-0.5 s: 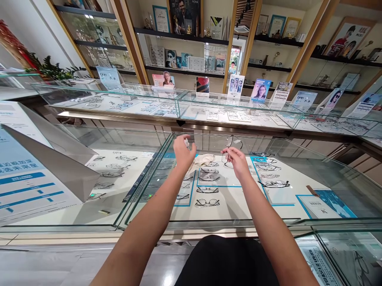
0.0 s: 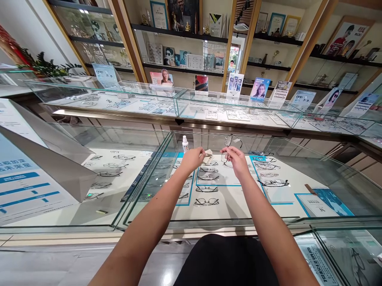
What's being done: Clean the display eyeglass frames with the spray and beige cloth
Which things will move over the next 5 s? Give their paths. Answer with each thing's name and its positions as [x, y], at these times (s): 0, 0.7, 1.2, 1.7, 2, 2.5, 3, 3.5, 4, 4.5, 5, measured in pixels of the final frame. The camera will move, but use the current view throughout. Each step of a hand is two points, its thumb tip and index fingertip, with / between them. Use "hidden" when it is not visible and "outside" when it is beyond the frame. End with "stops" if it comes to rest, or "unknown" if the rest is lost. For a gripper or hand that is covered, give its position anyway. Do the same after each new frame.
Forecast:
thin dark-rimmed eyeglasses: [229, 149] [228, 149] [221, 153] [225, 150] [222, 152] [224, 151] [228, 149] [229, 149] [224, 153] [220, 156] [220, 156]
beige cleaning cloth: [205, 156] [209, 154] [207, 150] [211, 154] [211, 157] [211, 159] [215, 166] [211, 168] [208, 152] [211, 154] [211, 153]
left hand: [204, 154]/[204, 155] [202, 140]/[204, 145] [203, 140]/[206, 140] [209, 152]/[213, 140] [212, 152]/[215, 141] [209, 156]/[209, 145] [219, 153]/[225, 155] [220, 158]/[223, 159] [212, 144]/[210, 151] [217, 150]/[210, 152] [217, 150]/[206, 150]
right hand: [227, 149]/[223, 151] [224, 152]/[221, 154] [218, 156]/[216, 159] [224, 152]/[222, 155] [222, 155]/[219, 158] [224, 153]/[222, 155] [231, 149]/[228, 151] [232, 149]/[229, 150] [223, 154]/[220, 157] [219, 159]/[218, 163] [218, 158]/[218, 163]

